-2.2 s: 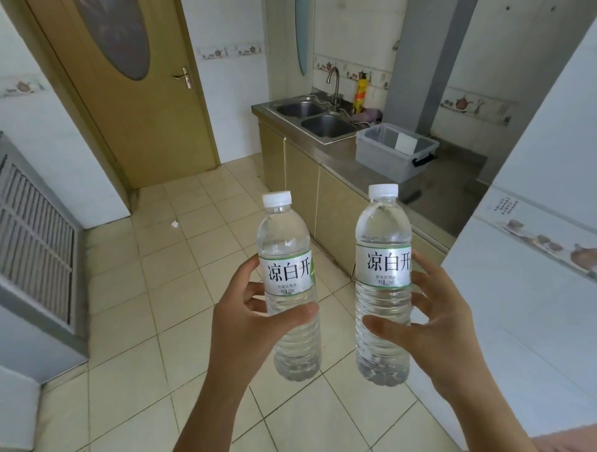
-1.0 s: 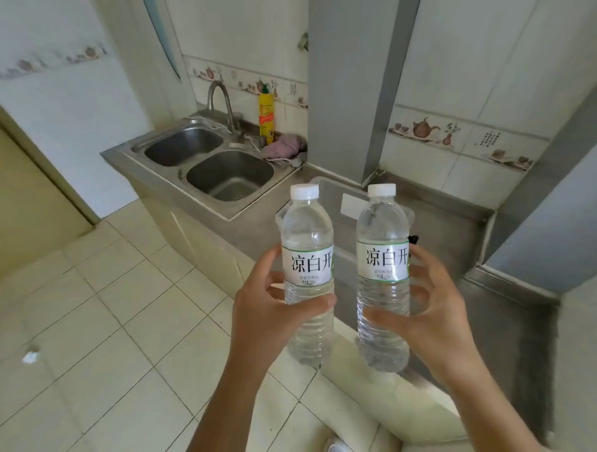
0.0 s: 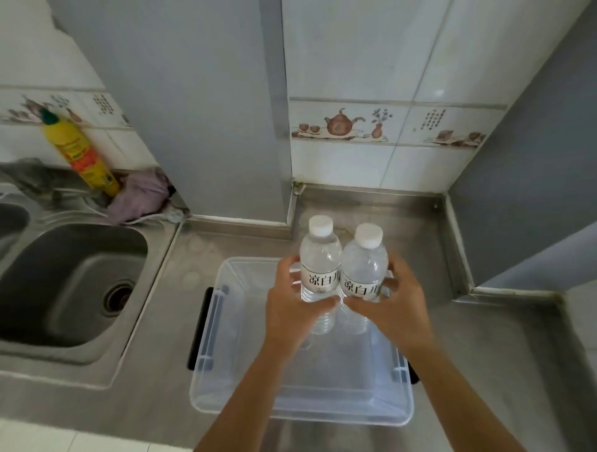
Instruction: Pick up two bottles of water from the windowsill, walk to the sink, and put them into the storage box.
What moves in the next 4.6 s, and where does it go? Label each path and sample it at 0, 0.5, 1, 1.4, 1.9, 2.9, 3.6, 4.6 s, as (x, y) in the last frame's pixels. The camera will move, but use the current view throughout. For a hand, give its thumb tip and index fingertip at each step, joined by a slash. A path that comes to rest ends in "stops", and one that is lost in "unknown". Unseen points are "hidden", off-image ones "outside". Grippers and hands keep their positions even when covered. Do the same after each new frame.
left hand: (342, 304)/(308, 259) (347, 294)/(312, 258) (357, 289)/(322, 250) (435, 365)/(424, 325) outside unknown
right hand: (343, 302)/(368, 256) (347, 291)/(368, 261) (377, 295)/(393, 265) (490, 411)/(512, 380) unknown

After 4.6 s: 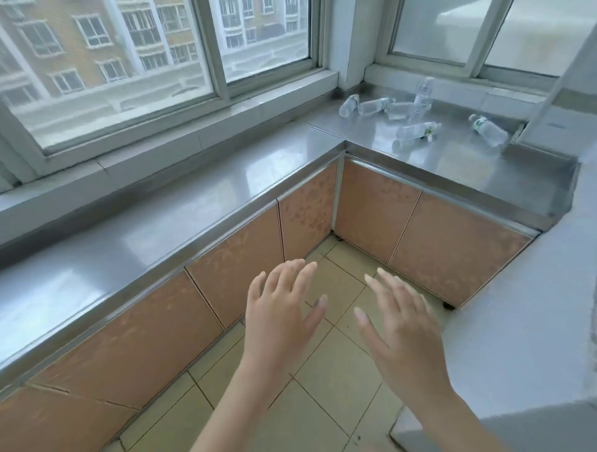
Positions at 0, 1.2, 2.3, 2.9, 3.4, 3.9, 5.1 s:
clear water bottle with white cap: (422, 101) (422, 101) (422, 107) (403, 102) (411, 91) (441, 88) (446, 231)
clear water bottle with white cap: (417, 131) (417, 131) (418, 129) (418, 136) (430, 122) (456, 113) (414, 274)
left hand: (320, 293)/(307, 269) (361, 118)/(358, 109) (423, 114)/(421, 104) (408, 105)/(403, 103) (415, 89)/(413, 91) (440, 86)/(445, 87) (425, 227)/(471, 247)
right hand: (360, 309)/(365, 281) (372, 112)/(379, 112) (415, 123)/(428, 122) (409, 128)/(425, 124) (420, 111)/(440, 113) (441, 100)/(474, 103) (400, 235)/(440, 277)

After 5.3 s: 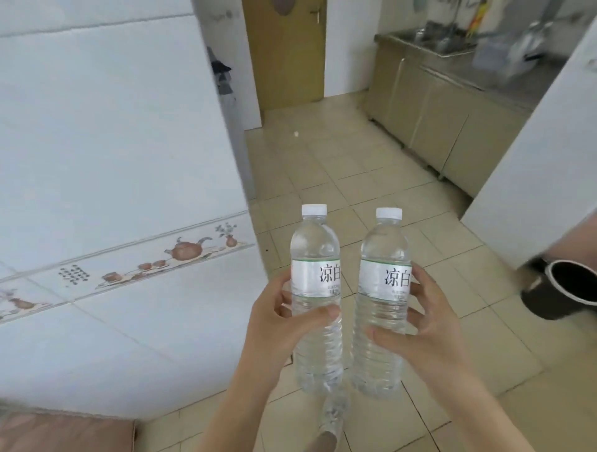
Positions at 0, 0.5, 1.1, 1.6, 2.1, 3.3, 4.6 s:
clear water bottle with white cap: (316, 298) (434, 175) (498, 105) (487, 65) (486, 47) (525, 10) (518, 44)
clear water bottle with white cap: (382, 302) (484, 188) (537, 111) (516, 72) (509, 55) (542, 9) (531, 43)
left hand: (336, 317)/(313, 273) (452, 181)/(425, 157) (512, 107)/(487, 96) (496, 67)/(482, 57) (495, 47)/(481, 42) (529, 10)/(522, 9) (517, 52)/(519, 40)
right hand: (369, 341)/(402, 261) (469, 207)/(503, 168) (528, 123)/(548, 97) (505, 85)/(529, 57) (501, 64)/(516, 46) (532, 15)/(552, 4) (522, 46)/(537, 41)

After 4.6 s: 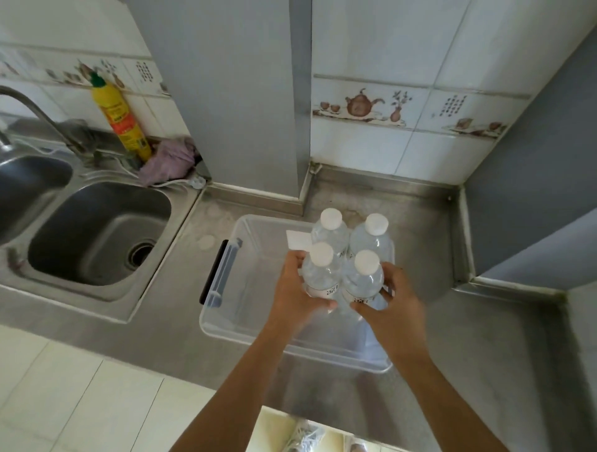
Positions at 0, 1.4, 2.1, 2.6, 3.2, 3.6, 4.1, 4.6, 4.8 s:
left hand: (339, 307)/(313, 262) outside unknown

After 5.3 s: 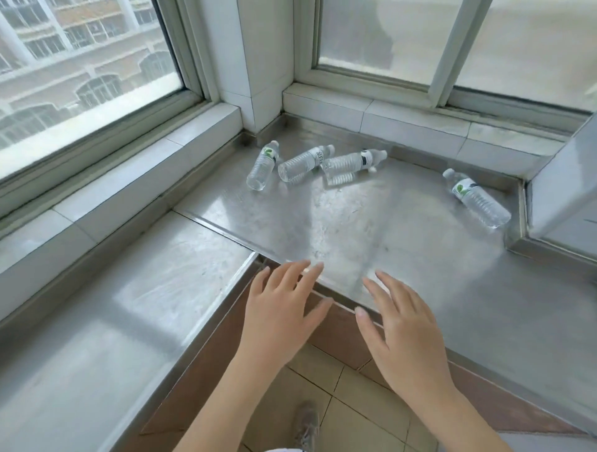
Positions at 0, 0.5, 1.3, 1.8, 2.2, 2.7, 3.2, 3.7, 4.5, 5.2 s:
clear water bottle with white cap: (305, 162) (305, 162) (313, 157) (312, 163) (338, 148) (414, 168) (552, 384) hidden hidden hidden
clear water bottle with white cap: (353, 164) (353, 164) (357, 159) (372, 189) (379, 184) (450, 221) outside hidden hidden hidden
left hand: (327, 294)/(316, 267) (343, 198)/(331, 175) (315, 162)/(312, 146) (313, 167)/(308, 155) (343, 159)/(339, 135) (418, 183)/(418, 157) (546, 425)/(580, 362) unknown
right hand: (363, 308)/(367, 283) (360, 202)/(364, 195) (331, 163)/(335, 156) (362, 173)/(382, 178) (368, 174)/(397, 163) (432, 204)/(489, 197) outside unknown

